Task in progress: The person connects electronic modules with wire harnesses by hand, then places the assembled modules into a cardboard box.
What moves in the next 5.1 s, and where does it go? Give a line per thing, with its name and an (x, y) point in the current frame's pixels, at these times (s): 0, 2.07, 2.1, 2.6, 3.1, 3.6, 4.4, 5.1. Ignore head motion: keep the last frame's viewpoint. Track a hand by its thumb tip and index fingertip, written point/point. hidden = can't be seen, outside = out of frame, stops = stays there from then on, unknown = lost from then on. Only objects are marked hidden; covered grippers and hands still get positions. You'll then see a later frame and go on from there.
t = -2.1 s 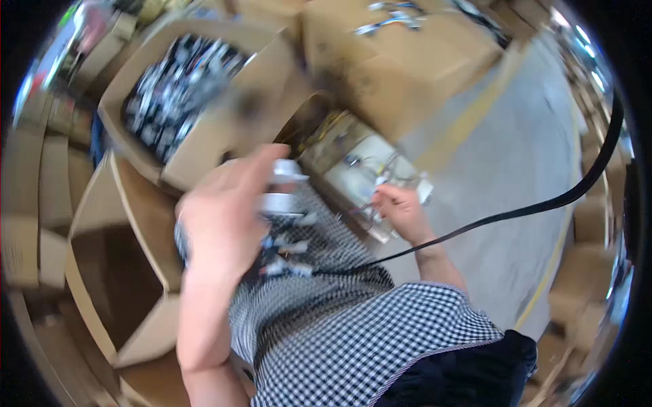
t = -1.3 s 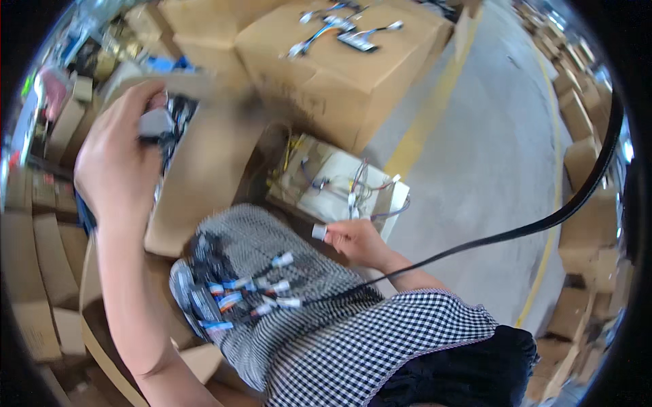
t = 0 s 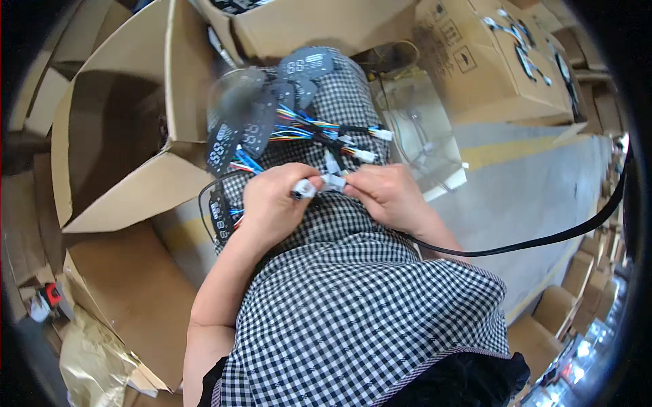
white test cable plug: (337, 183) (373, 184) (368, 188) (383, 151) (342, 151) (341, 169) (402, 131) (391, 157)
black display module with wires: (220, 216) (222, 176) (222, 178) (182, 168) (214, 184) (204, 192) hidden hidden
black display module with wires: (257, 127) (260, 127) (258, 127) (203, 203) (204, 138) (196, 151) hidden hidden
black display module with wires: hidden (286, 101) (286, 101) (286, 101) (286, 101) (286, 101) (286, 101) (283, 120)
left hand: (316, 181)/(314, 177) (309, 225)/(309, 209) (318, 223)/(320, 205) (301, 150)/(315, 136) (305, 157)/(321, 139) (305, 178)/(318, 155) (167, 99)/(133, 81) (379, 160)/(384, 145)
right hand: (346, 195)/(346, 189) (378, 190)/(372, 198) (374, 197)/(370, 204) (384, 158)/(378, 167) (348, 157)/(347, 169) (351, 174)/(348, 186) (404, 136)/(394, 141) (397, 156)/(392, 168)

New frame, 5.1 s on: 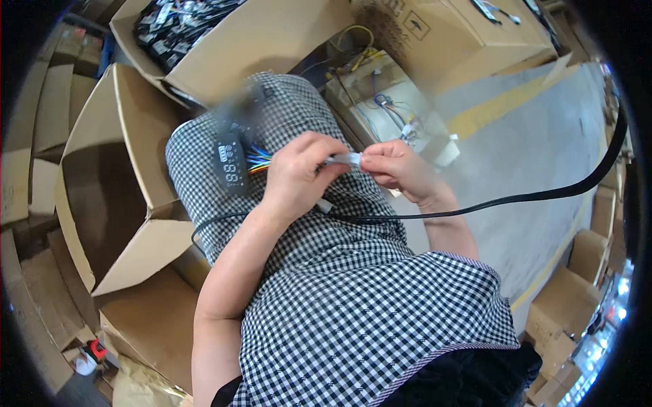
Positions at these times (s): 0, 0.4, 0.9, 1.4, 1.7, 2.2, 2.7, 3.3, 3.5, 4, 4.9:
white test cable plug: (354, 160) (363, 157) (360, 175) (351, 177) (341, 189) (344, 167) (297, 156) (302, 169) (302, 175) (336, 173) (185, 130)
black display module with wires: (230, 163) (225, 169) (212, 181) (212, 186) (208, 186) (184, 186) (188, 189) (194, 192) (196, 194) (196, 225) hidden
black display module with wires: (244, 128) (244, 128) (244, 128) (234, 139) (231, 144) hidden hidden hidden hidden (173, 189) hidden
black display module with wires: (244, 104) (244, 104) (244, 104) (244, 104) (244, 104) (244, 104) (241, 103) (244, 111) (239, 109) (221, 106) hidden
left hand: (344, 167)/(343, 151) (324, 164)/(315, 132) (311, 198)/(323, 189) (318, 182)/(322, 170) (315, 188)/(323, 176) (285, 190)/(290, 187) (278, 157)/(276, 148) (295, 166)/(293, 157) (284, 181)/(293, 168) (303, 192)/(310, 171) (109, 146)/(104, 121)
right hand: (360, 158)/(360, 170) (369, 162)/(367, 173) (363, 179)/(360, 188) (356, 179)/(351, 194) (344, 191)/(346, 207) (349, 170)/(343, 179) (298, 161)/(299, 176) (303, 169)/(308, 186) (304, 181)/(303, 187) (336, 182)/(335, 191) (190, 129)/(198, 133)

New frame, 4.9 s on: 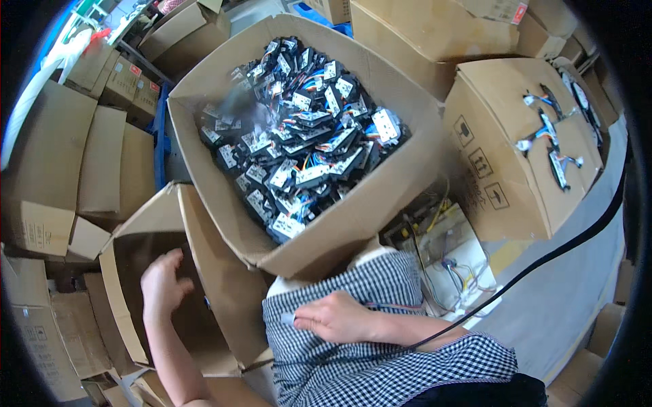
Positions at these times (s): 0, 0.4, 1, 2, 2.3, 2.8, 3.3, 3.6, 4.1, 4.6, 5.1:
white test cable plug: (288, 318) (277, 323) (291, 301) (281, 313) (286, 273) (414, 301) (407, 311) (407, 322) (429, 336) (426, 334) (422, 334)
bunch of black display modules: hidden hidden (267, 107) (213, 61) (163, 141) (368, 356) (353, 330) (356, 339) (362, 368) (342, 368) outside
left hand: (189, 277)/(181, 248) (247, 111)/(270, 93) (253, 112)/(266, 101) (214, 59)/(203, 40) (148, 117)/(117, 86) (359, 345)/(353, 336) (347, 332)/(354, 312) (343, 342)/(366, 323) (362, 362)/(372, 357) (386, 363)/(392, 361) outside
right hand: (296, 323)/(299, 319) (288, 324)/(290, 329) (298, 307)/(301, 310) (287, 317)/(284, 320) (285, 284)/(287, 291) (413, 303)/(403, 315) (406, 319)/(398, 317) (407, 331)/(400, 327) (428, 344)/(423, 344) (428, 340)/(422, 341) (423, 342)/(417, 341)

